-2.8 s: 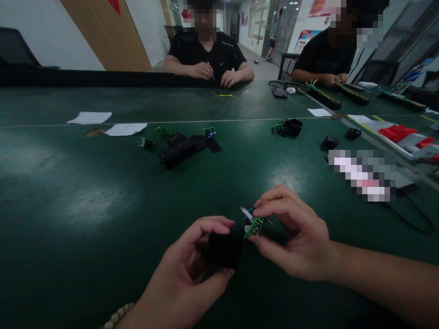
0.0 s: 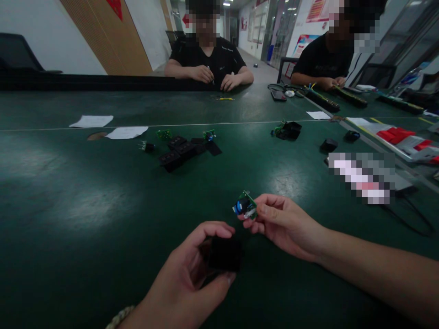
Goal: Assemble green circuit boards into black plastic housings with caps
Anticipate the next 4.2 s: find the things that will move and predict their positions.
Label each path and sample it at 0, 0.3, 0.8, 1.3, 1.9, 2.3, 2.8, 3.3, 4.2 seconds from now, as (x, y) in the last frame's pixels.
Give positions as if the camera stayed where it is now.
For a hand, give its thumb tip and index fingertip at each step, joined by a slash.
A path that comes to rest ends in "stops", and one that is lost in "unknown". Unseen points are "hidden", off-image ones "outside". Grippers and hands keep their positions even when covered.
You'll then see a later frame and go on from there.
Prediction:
green circuit board: (246, 207) (250, 206) (246, 209) (246, 210) (252, 219) (251, 216) (250, 216) (251, 199) (251, 235)
left hand: (231, 270)/(231, 240) (231, 272)/(232, 241) (233, 277)/(237, 232) (235, 279)/(243, 233) (231, 278)/(234, 246) (233, 276)/(246, 233) (232, 276)/(242, 230) (233, 276)/(236, 241) (233, 278)/(236, 249)
right hand: (255, 209)/(253, 210) (261, 201)/(258, 211) (253, 231)/(249, 196) (253, 229)/(245, 201) (253, 237)/(251, 210) (252, 234)/(247, 206) (252, 235)/(247, 208) (256, 207)/(247, 198) (262, 240)/(252, 227)

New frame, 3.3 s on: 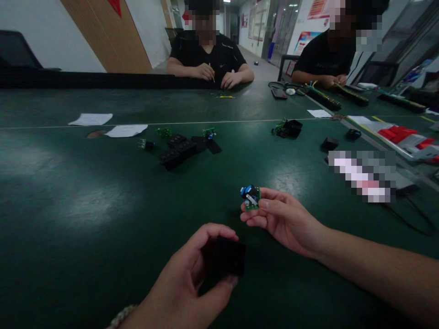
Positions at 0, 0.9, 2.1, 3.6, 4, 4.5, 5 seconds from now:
green circuit board: (251, 197) (252, 234) (235, 258) (234, 256) (234, 257) (233, 254) (233, 253)
right hand: (257, 206)/(248, 196) (263, 239)/(253, 226) (254, 286)/(248, 240) (248, 257)/(245, 260) (248, 254)/(246, 259) (246, 250)/(244, 257) (255, 255)/(248, 251)

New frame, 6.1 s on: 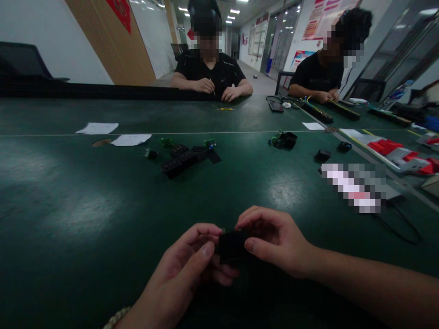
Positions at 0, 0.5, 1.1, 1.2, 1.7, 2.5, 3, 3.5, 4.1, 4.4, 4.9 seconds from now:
green circuit board: hidden hidden hidden hidden (233, 240) (231, 251) (231, 250) stops
left hand: (218, 242)/(222, 237) (228, 264)/(229, 242) (225, 247)/(234, 253) (226, 246)/(235, 252) (227, 269)/(221, 225) (229, 267)/(226, 242) (230, 270)/(227, 241) (227, 260)/(225, 232) (229, 267)/(227, 230) stops
right hand: (243, 252)/(239, 231) (245, 239)/(245, 232) (247, 230)/(241, 231) (246, 229)/(240, 230) (246, 265)/(237, 229) (246, 254)/(241, 255) (246, 253)/(242, 253) (246, 253)/(241, 248) (245, 251)/(241, 249) stops

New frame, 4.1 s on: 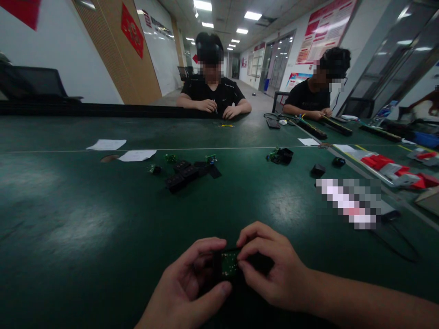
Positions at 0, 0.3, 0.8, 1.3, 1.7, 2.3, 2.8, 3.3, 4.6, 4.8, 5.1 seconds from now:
green circuit board: (229, 265) (229, 266) (230, 262) (230, 262) (230, 263) (229, 255) (229, 254) (228, 261) (231, 262) (229, 258) (229, 258)
left hand: (229, 283)/(227, 245) (229, 281)/(226, 250) (229, 284)/(227, 248) (229, 282)/(226, 251) (228, 283)/(224, 253) (229, 275)/(223, 248) (226, 267)/(220, 242) (228, 278)/(223, 248) (227, 283)/(225, 254) (228, 278)/(224, 247) (228, 277)/(223, 248)
right hand: (244, 267)/(240, 265) (244, 267)/(238, 265) (245, 264)/(239, 265) (246, 266)/(242, 262) (245, 264)/(241, 266) (244, 278)/(237, 251) (245, 277)/(235, 247) (246, 277)/(236, 253) (244, 268)/(236, 249) (246, 279)/(236, 251) (247, 274)/(236, 255)

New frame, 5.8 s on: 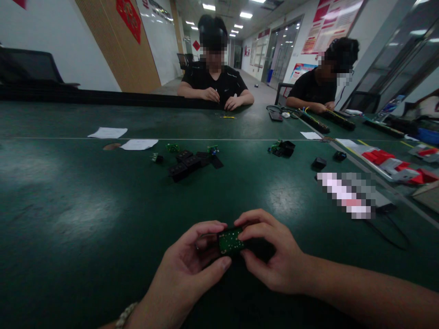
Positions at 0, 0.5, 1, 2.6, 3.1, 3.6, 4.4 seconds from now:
flat black plastic cap: (217, 163) (217, 163) (217, 163) hidden (222, 168) (228, 182) (245, 225)
right hand: (247, 254)/(238, 243) (243, 257)/(236, 236) (240, 263)/(234, 234) unknown

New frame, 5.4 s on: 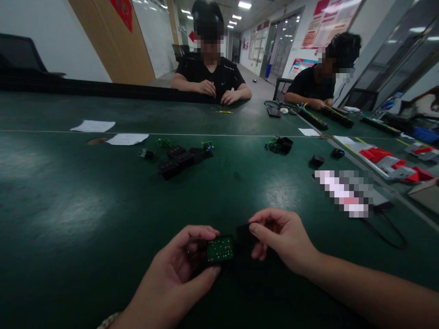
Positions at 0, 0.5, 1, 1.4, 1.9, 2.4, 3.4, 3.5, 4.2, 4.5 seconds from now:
flat black plastic cap: (246, 234) (242, 232) (242, 236) (241, 236) (251, 227) (248, 227) (249, 226) (253, 228) (257, 237) (248, 236)
right hand: (247, 229)/(247, 226) (250, 234)/(252, 231) (247, 251)/(243, 227) (244, 247)/(243, 243) (246, 239)/(243, 214) (245, 242)/(246, 216) (248, 231)/(253, 219) (248, 234)/(255, 219) (251, 248)/(272, 246) (245, 260)/(256, 248)

